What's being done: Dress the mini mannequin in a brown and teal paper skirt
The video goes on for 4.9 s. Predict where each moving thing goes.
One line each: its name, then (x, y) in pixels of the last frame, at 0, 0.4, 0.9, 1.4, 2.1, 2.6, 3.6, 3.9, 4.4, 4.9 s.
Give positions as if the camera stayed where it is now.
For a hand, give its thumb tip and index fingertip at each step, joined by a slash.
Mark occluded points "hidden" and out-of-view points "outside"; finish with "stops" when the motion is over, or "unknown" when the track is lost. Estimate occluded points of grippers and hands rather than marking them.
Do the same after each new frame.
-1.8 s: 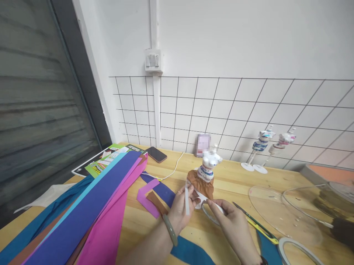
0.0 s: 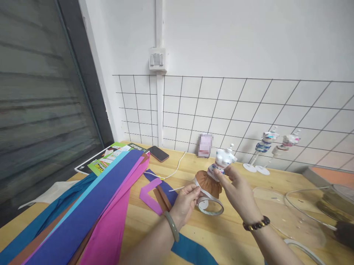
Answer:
mini mannequin with brown paper skirt: (216, 174) (214, 173) (210, 174) stops
thin roll of white double-sided tape: (210, 206) (210, 208) (210, 210) (218, 220) (220, 230) (212, 230) (211, 229) (209, 225) (210, 222) (208, 231)
left hand: (201, 187)/(203, 192) (203, 191)/(203, 192) (204, 192)/(204, 187) (203, 192)/(201, 191) (200, 189)/(199, 188) (200, 190)/(199, 188) (199, 188)/(198, 187) (198, 187)/(197, 185) stops
right hand: (216, 171)/(215, 170) (215, 175)/(219, 169) (218, 196)/(221, 197) (212, 209)/(211, 213) (215, 219)/(209, 213) (207, 178)/(210, 168) (215, 193)/(211, 199) (216, 192)/(212, 187) (216, 194)/(210, 202) (209, 204)/(212, 213)

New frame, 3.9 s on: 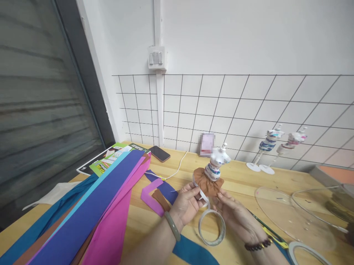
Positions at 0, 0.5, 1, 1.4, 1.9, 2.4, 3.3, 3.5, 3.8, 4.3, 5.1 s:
thin roll of white double-sided tape: (212, 227) (212, 224) (210, 234) (222, 236) (221, 229) (221, 225) (215, 224) (215, 224) (217, 223) (213, 226) (212, 222)
right hand: (218, 193)/(214, 188) (218, 195)/(212, 203) (211, 206)/(214, 214) (214, 203)/(217, 210) (213, 200)/(219, 210) (209, 207)/(211, 213) (210, 209)/(215, 216) (211, 207)/(216, 214) (211, 208)/(215, 214) (208, 211)/(212, 217) (211, 207)/(212, 211)

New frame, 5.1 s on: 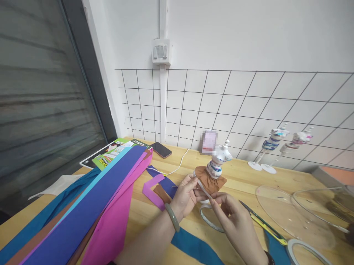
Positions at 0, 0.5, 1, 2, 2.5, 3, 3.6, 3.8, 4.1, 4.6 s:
thin roll of white double-sided tape: (213, 217) (215, 217) (217, 214) (217, 216) (217, 220) (220, 224) (215, 226) (216, 225) (219, 228) (219, 229)
left hand: (198, 178)/(197, 180) (197, 178)/(198, 180) (198, 178)/(199, 180) (200, 186)/(202, 184) (212, 195)/(214, 194) (209, 191)/(210, 194) (211, 193)/(212, 196) (209, 191)/(210, 195) stops
right hand: (213, 203)/(213, 207) (213, 196)/(216, 205) (213, 195)/(216, 204) (214, 197)/(215, 203) (213, 196)/(213, 201) (212, 199)/(210, 197) (220, 196)/(215, 200) (221, 194)/(217, 196) (218, 193)/(219, 205) (218, 194)/(219, 207)

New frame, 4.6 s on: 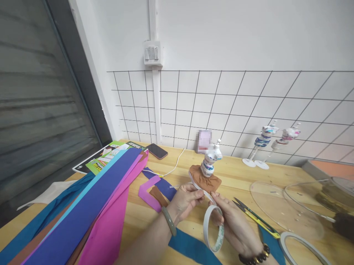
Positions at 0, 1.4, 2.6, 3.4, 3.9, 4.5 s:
thin roll of white double-sided tape: (213, 228) (219, 229) (218, 222) (215, 226) (219, 231) (221, 227)
left hand: (203, 192)/(204, 193) (199, 187)/(199, 189) (199, 187)/(200, 189) (198, 186)/(199, 190) (197, 185)/(200, 186) (198, 185)/(201, 188)
right hand: (212, 193)/(213, 206) (216, 202)/(214, 212) (209, 200)/(213, 210) (209, 203)/(211, 210) (209, 200)/(215, 210) (209, 193)/(214, 205)

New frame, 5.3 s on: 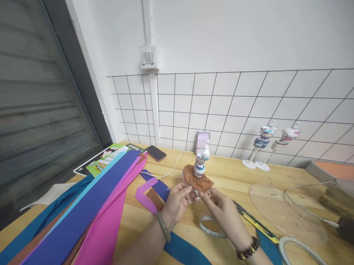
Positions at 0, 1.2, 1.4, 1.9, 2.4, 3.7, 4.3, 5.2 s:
thin roll of white double-sided tape: (213, 225) (214, 230) (214, 233) (214, 234) (206, 236) (204, 243) (203, 243) (221, 239)
left hand: (191, 186)/(192, 188) (196, 195)/(194, 189) (197, 197)/(199, 195) (198, 193)/(203, 198) (196, 192)/(201, 200) (191, 188)/(195, 190) stops
right hand: (202, 193)/(205, 203) (202, 195)/(201, 202) (201, 196)/(201, 202) (200, 197)/(200, 204) (201, 201)/(200, 208) (204, 192)/(204, 194) (204, 192)/(202, 201) unknown

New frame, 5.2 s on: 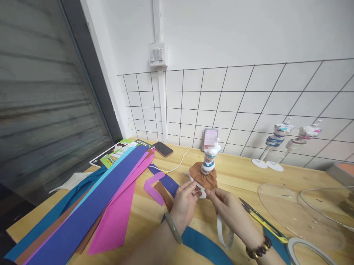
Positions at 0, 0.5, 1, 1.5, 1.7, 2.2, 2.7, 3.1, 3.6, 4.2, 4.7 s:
thin roll of white double-sided tape: (225, 230) (220, 221) (219, 221) (219, 221) (219, 222) (218, 221) (225, 226) (222, 219) (222, 221) (230, 235) (219, 235)
left hand: (195, 181)/(200, 184) (196, 182)/(201, 184) (203, 188)/(203, 183) (198, 186)/(200, 187) (193, 182)/(199, 185) (199, 190)/(203, 185) (201, 186)/(202, 189) (200, 186)/(201, 188) (197, 183)/(199, 184) stops

